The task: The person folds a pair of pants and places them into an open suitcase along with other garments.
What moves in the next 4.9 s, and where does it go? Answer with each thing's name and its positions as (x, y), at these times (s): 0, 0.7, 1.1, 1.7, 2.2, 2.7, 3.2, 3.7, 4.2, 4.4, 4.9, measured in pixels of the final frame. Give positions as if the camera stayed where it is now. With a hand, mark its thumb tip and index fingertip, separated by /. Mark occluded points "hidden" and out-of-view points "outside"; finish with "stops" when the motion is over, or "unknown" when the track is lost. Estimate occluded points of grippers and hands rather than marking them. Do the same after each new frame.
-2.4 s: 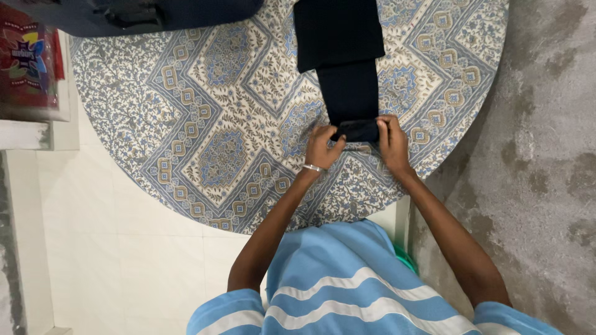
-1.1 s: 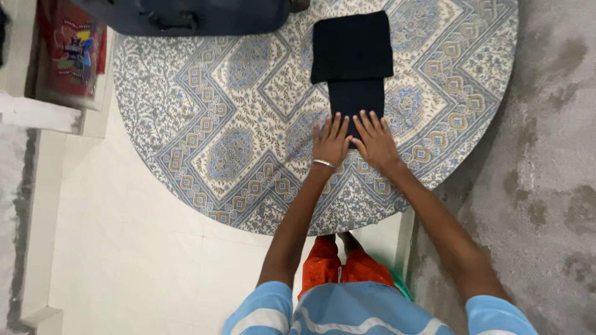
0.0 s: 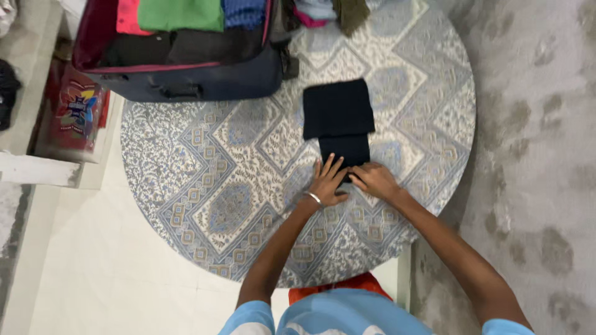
dark navy pants: (340, 126) (336, 115) (336, 115) (331, 84) (327, 70) (331, 82) (334, 92) (331, 102) stops
left hand: (346, 197)/(345, 170) (345, 151)/(340, 143) (345, 149)/(340, 142) (339, 94)/(336, 96) (327, 84)/(311, 68) (311, 57)/(312, 51) (316, 98)/(325, 81) (325, 129)/(313, 121) (332, 89)/(313, 78) (328, 93)/(314, 82) (322, 91)/(303, 82)
right hand: (351, 179)/(352, 170) (339, 134)/(333, 117) (338, 123)/(336, 115) (321, 46)/(319, 41) (320, 31)/(318, 24) (329, 54)/(324, 41) (360, 92)/(348, 84) (342, 129)/(348, 112) (328, 92)/(328, 75) (330, 94)/(338, 73) (331, 93)/(342, 72)

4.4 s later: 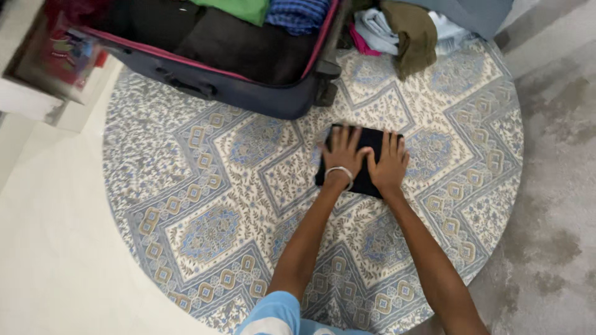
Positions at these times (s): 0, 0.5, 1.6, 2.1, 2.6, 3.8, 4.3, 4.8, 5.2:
left hand: (367, 151)/(355, 129) (361, 146)/(344, 127) (360, 147)/(340, 128) (359, 147)/(341, 128) (360, 147)/(342, 127) (346, 159)/(324, 155) (350, 152)/(336, 154) (352, 165)/(340, 151) (353, 167)/(339, 152)
right hand: (368, 152)/(386, 132) (371, 152)/(391, 133) (370, 152)/(392, 134) (370, 152)/(392, 134) (370, 155)/(392, 135) (386, 160)/(393, 167) (382, 161)/(385, 161) (380, 165)/(381, 164) (376, 165)/(377, 152)

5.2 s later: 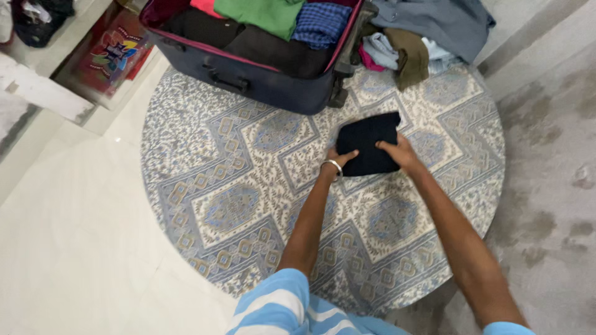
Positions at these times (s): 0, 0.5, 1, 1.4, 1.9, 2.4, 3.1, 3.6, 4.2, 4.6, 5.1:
dark navy pants: (368, 145) (360, 162) (296, 208) (243, 201) (189, 189) (151, 151) (126, 60) outside (221, 26) (223, 7) (219, 40)
left hand: (360, 151)/(347, 143) (342, 167)/(353, 162) (280, 218)/(281, 210) (227, 211)/(232, 199) (170, 188)/(172, 177) (132, 154)/(133, 144) (110, 59)/(118, 52) outside (211, 26)/(216, 26) (213, 5)/(217, 7) (204, 37)/(210, 37)
right hand: (379, 146)/(380, 138) (371, 167)/(370, 152) (312, 190)/(315, 191) (256, 187)/(259, 187) (197, 177)/(205, 175) (165, 143)/(174, 143) (129, 60)/(137, 51) outside (224, 15)/(233, 9) outside (227, 36)/(243, 31)

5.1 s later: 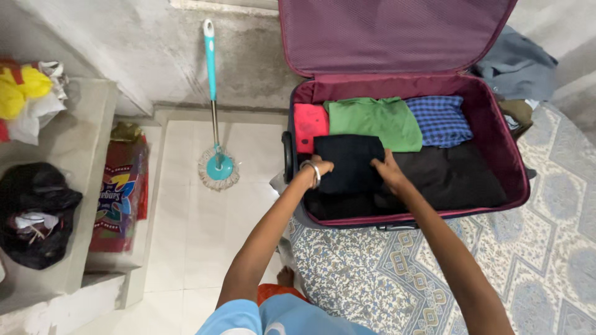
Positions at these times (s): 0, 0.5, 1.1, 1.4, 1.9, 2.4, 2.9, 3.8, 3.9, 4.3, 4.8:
dark navy pants: (349, 164) (350, 181) (348, 184) (346, 186) (343, 189) (347, 190) (342, 188) stops
left hand: (332, 168)/(321, 159) (334, 179)/(320, 165) (327, 179)/(323, 162) (336, 174)/(347, 153) (332, 201)/(344, 178) (335, 193)/(347, 177) (329, 194)/(346, 176) (337, 191)/(342, 180) stops
right hand: (373, 162)/(376, 147) (370, 184)/(375, 169) (361, 204)/(375, 170) (363, 206)/(373, 163) (361, 219)/(352, 176) (363, 215)/(356, 167) (364, 218)/(353, 167) stops

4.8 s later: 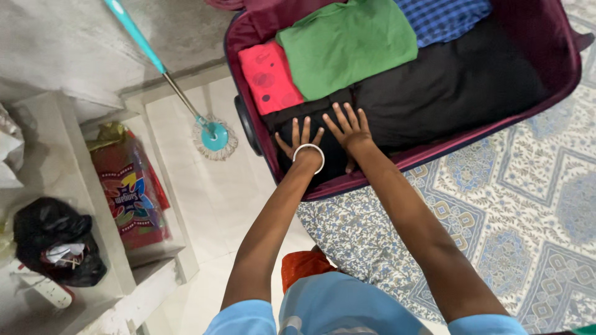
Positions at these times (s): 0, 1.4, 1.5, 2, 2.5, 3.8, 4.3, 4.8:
dark navy pants: (321, 146) (323, 151) (320, 150) (319, 137) (317, 117) stops
left hand: (319, 147)/(322, 132) (317, 147)/(323, 133) (320, 147)/(323, 133) (327, 147)/(322, 130) (324, 157)/(323, 134) (407, 292)/(393, 264) (448, 302)/(437, 276) (483, 299)/(465, 277)
right hand: (353, 172)/(325, 116) (349, 171)/(324, 115) (351, 173)/(327, 116) (337, 158)/(343, 140) (348, 164)/(358, 160) (429, 270)/(437, 249) (463, 315)/(475, 290) (527, 328)/(537, 304)

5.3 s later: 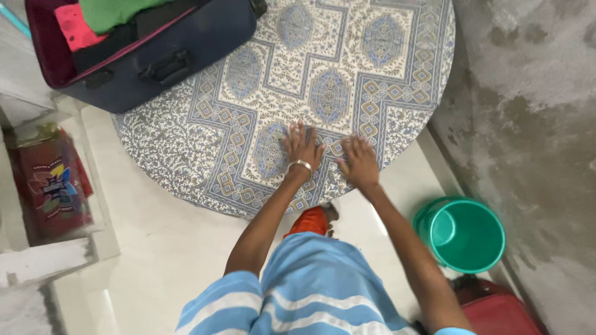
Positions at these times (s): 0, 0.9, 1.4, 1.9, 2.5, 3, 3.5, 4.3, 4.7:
left hand: (323, 143)/(312, 123) (355, 75)/(342, 57) (338, 50)/(333, 52) (327, 28)/(317, 26) outside/(302, 4) outside/(301, 4) outside/(306, 1) outside/(307, 2) outside
right hand: (338, 158)/(346, 135) (376, 53)/(379, 37) (363, 41)/(363, 27) (351, 35)/(356, 32) outside outside outside outside outside

